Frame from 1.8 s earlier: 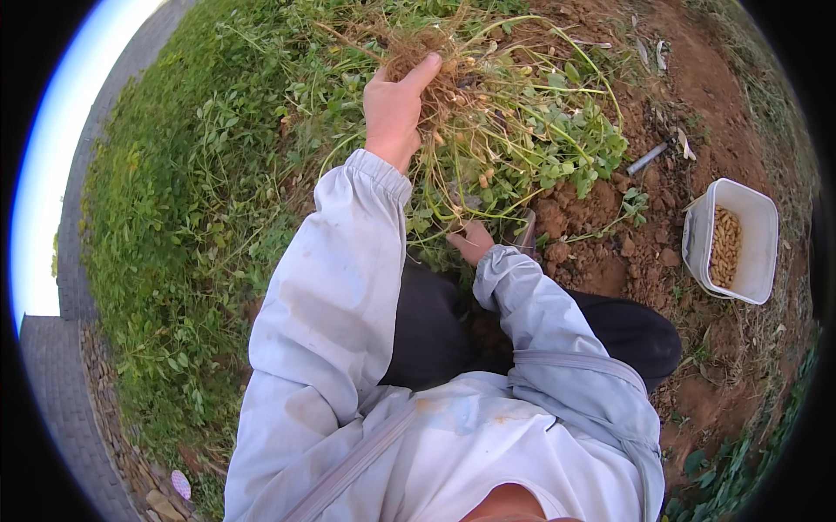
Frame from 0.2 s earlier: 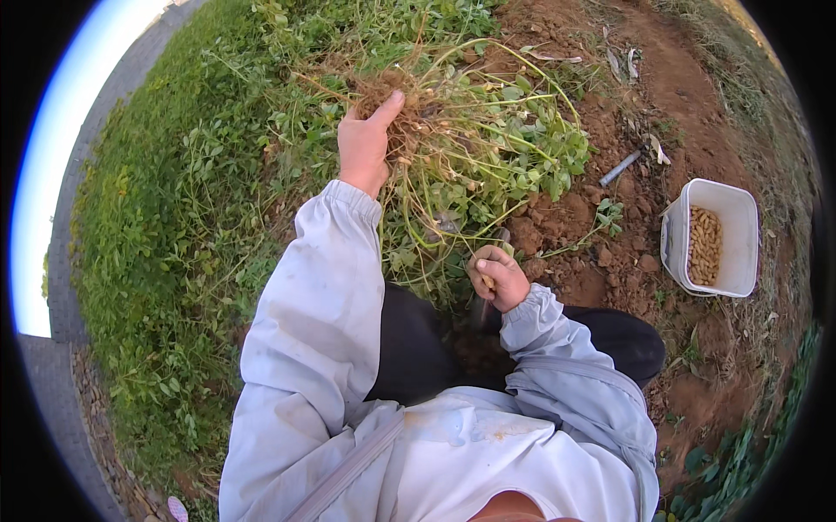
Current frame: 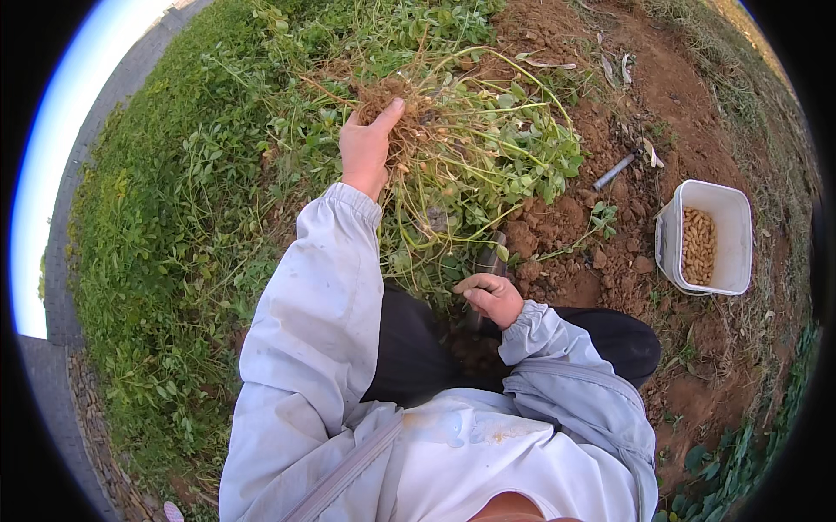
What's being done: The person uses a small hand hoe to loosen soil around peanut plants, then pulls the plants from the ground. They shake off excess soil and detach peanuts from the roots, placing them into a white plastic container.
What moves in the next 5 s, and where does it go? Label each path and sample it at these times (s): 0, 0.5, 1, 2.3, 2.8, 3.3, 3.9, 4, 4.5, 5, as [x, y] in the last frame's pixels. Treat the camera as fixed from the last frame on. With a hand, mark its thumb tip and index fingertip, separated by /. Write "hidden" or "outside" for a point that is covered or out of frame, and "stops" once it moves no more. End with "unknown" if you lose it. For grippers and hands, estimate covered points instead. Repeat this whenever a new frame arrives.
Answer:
peanut plant with brown roots: [457, 141] [441, 145] [419, 165] [447, 179] [460, 179] [485, 163] [516, 195] [518, 197] [543, 193] [539, 189]
left hand: [399, 102]/[390, 99] [388, 116]/[384, 107] [298, 141]/[314, 124] [335, 140]/[342, 124] [336, 133]/[345, 122] [382, 92]/[407, 86] [466, 178]/[431, 140] [463, 180]/[419, 150] [483, 176]/[447, 140] [482, 185]/[441, 152]
right hand: [469, 287]/[460, 282] [442, 235]/[442, 231] [513, 234]/[511, 220] [507, 253]/[501, 250] [542, 301]/[539, 291] [600, 280]/[610, 242] [540, 250]/[532, 230] [545, 254]/[537, 236] [510, 243]/[516, 226] [490, 231]/[502, 215]

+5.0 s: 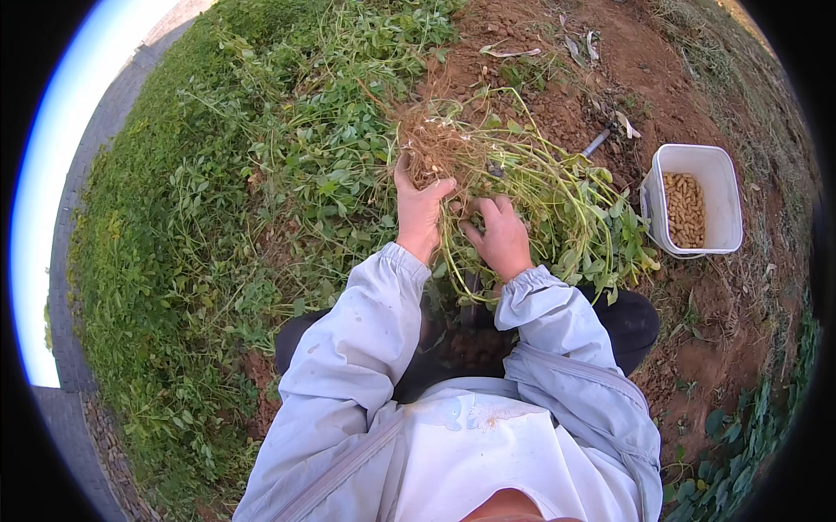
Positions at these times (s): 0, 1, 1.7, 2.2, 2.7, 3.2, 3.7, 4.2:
left hand: [452, 181]/[410, 155] [474, 185]/[425, 158] [453, 182]/[411, 159] [456, 185]/[412, 163] [459, 184]/[417, 160] [457, 184]/[412, 163] [454, 186]/[413, 162] [448, 188]/[409, 162]
right hand: [468, 224]/[477, 207] [476, 206]/[496, 193] [490, 230]/[481, 229] [474, 226]/[484, 211] [474, 221]/[482, 205] [502, 219]/[491, 217] [476, 232]/[475, 224] [494, 266]/[503, 260]

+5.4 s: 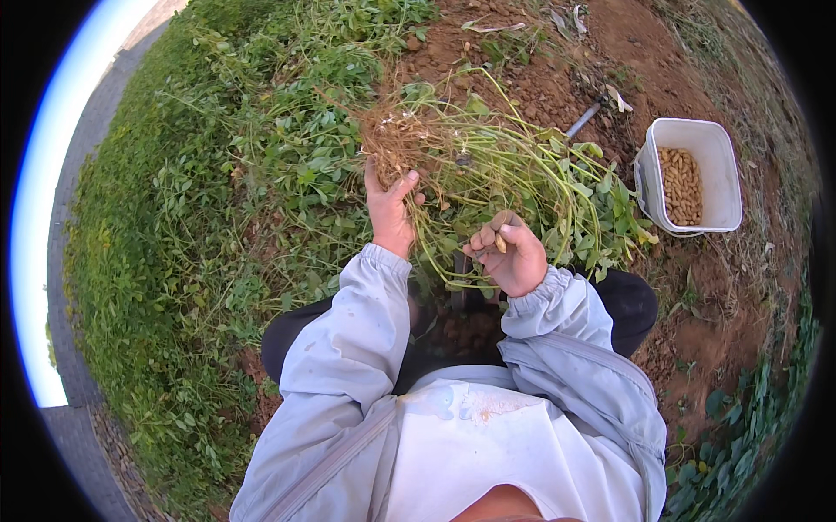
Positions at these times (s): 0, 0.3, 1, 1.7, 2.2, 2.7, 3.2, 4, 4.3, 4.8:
peanut plant with brown roots: [481, 167] [481, 165] [479, 161] [479, 161] [479, 161] [471, 167] [463, 179] [463, 170] [439, 167] [518, 80]
picked peanut pod: [500, 243] [493, 237] [475, 222] [480, 237] [487, 252] [683, 176] hidden hidden hidden hidden
left hand: [416, 175]/[377, 152] [416, 174]/[379, 150] [464, 222]/[455, 194] [455, 210]/[465, 201] [381, 186]/[390, 182] [405, 167]/[351, 149] [392, 202]/[370, 174] [385, 225]/[386, 209] [350, 213]/[333, 169] [560, 195]/[539, 51]
right hand: [504, 224]/[501, 228] [502, 227]/[503, 233] [480, 223]/[485, 198] [477, 240]/[489, 232] [494, 252]/[474, 251] [670, 195]/[642, 165] [480, 259]/[473, 246] [491, 306]/[501, 252] [451, 315]/[494, 212] [631, 149]/[622, 119]

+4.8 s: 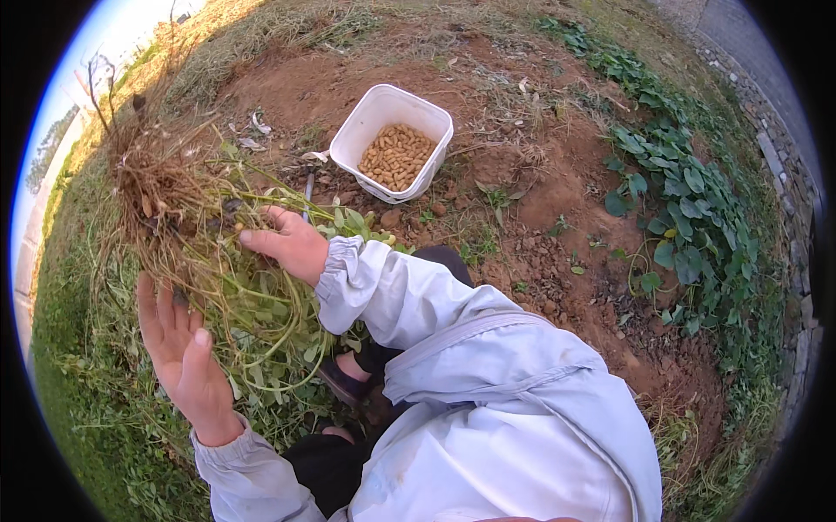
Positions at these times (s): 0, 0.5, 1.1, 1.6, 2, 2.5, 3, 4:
peanut plant with brown roots: [225, 241] [573, 72] [454, 150] stops
leafy peanut plant with pod cluster: hidden hidden hidden hidden [284, 471] [284, 471] [284, 471] [302, 465]
left hand: [195, 336]/[147, 285] [184, 366]/[172, 334] [257, 435]/[260, 427] [321, 418]/[322, 415] [351, 451]/[352, 451] [287, 500]/[281, 496] [280, 503]/outside [312, 512]/[315, 504]
right hand: [245, 240]/[243, 222] [702, 58]/[684, 40] [439, 243]/[434, 235] [479, 205]/[472, 201] [343, 277]/[337, 280] [351, 309]/[350, 311] [351, 282]/[350, 279] [324, 214]/[341, 205]

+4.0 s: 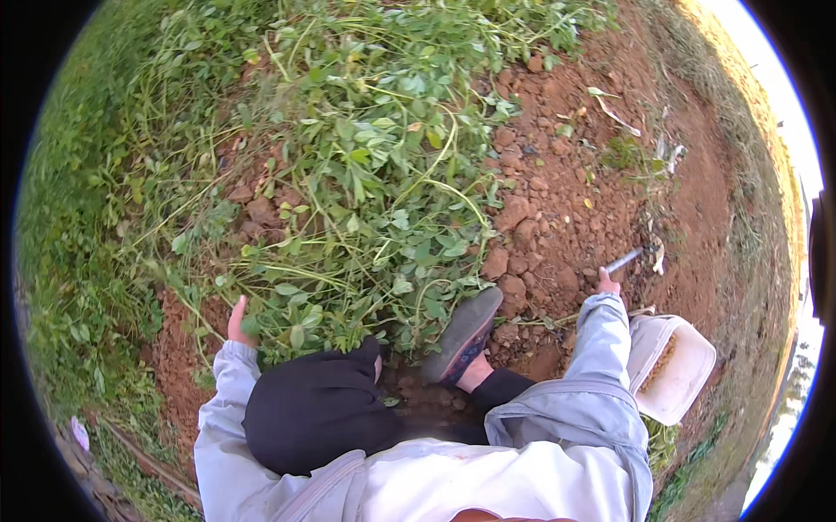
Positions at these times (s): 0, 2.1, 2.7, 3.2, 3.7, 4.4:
small metal-handled hand hoe: [624, 260] [241, 304] [228, 239] [324, 251] [519, 241] [510, 283]
leafy peanut plant with pod cluster: [313, 294] [309, 268] [311, 287] [314, 273] [220, 264] outside
left hand: [241, 296]/[252, 294] [305, 295]/[301, 291] [298, 300]/[297, 296] [262, 285]/[266, 282] [84, 161]/[91, 127] outside
right hand: [599, 270]/[603, 284] [290, 305]/[297, 291] [285, 279]/[301, 266] [368, 307]/[382, 297] [510, 309]/[512, 311] [504, 321]/[507, 330]

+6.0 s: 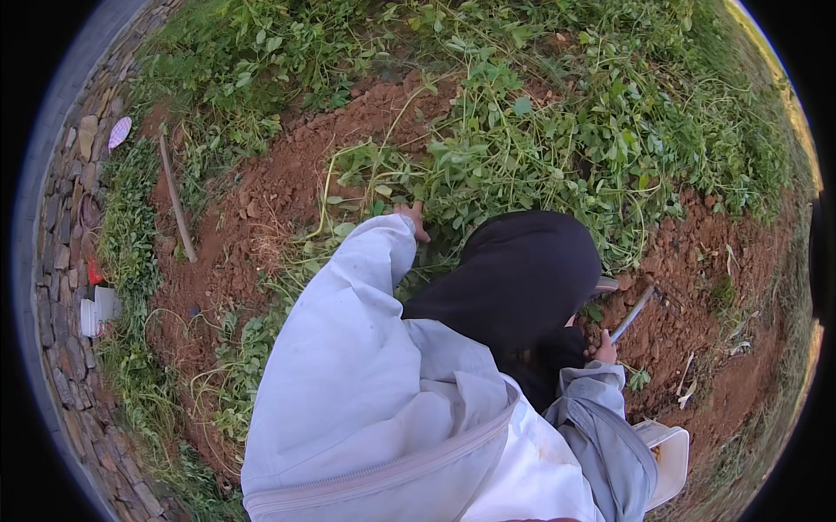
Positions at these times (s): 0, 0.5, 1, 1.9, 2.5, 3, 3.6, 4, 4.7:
small metal-handled hand hoe: [632, 315] [632, 317] [633, 315] [627, 318] [625, 312] [623, 307] [606, 297] [649, 311] [649, 311]
leafy peanut plant with pod cluster: [464, 183] [399, 208] [414, 192] [507, 148] [485, 8] outside outside [649, 75] [699, 184]
left hand: [426, 238]/[415, 204] [331, 243]/[337, 216] [350, 187]/[351, 173] [487, 95]/[490, 89] outside unknown
right hand: [606, 329]/[602, 339] [609, 328]/[603, 338] [607, 331]/[602, 340] [602, 328]/[594, 338] [601, 319]/[592, 329] [595, 308]/[587, 316] [574, 298]/[588, 299] [618, 270]/[624, 262] [702, 183]/[702, 174]

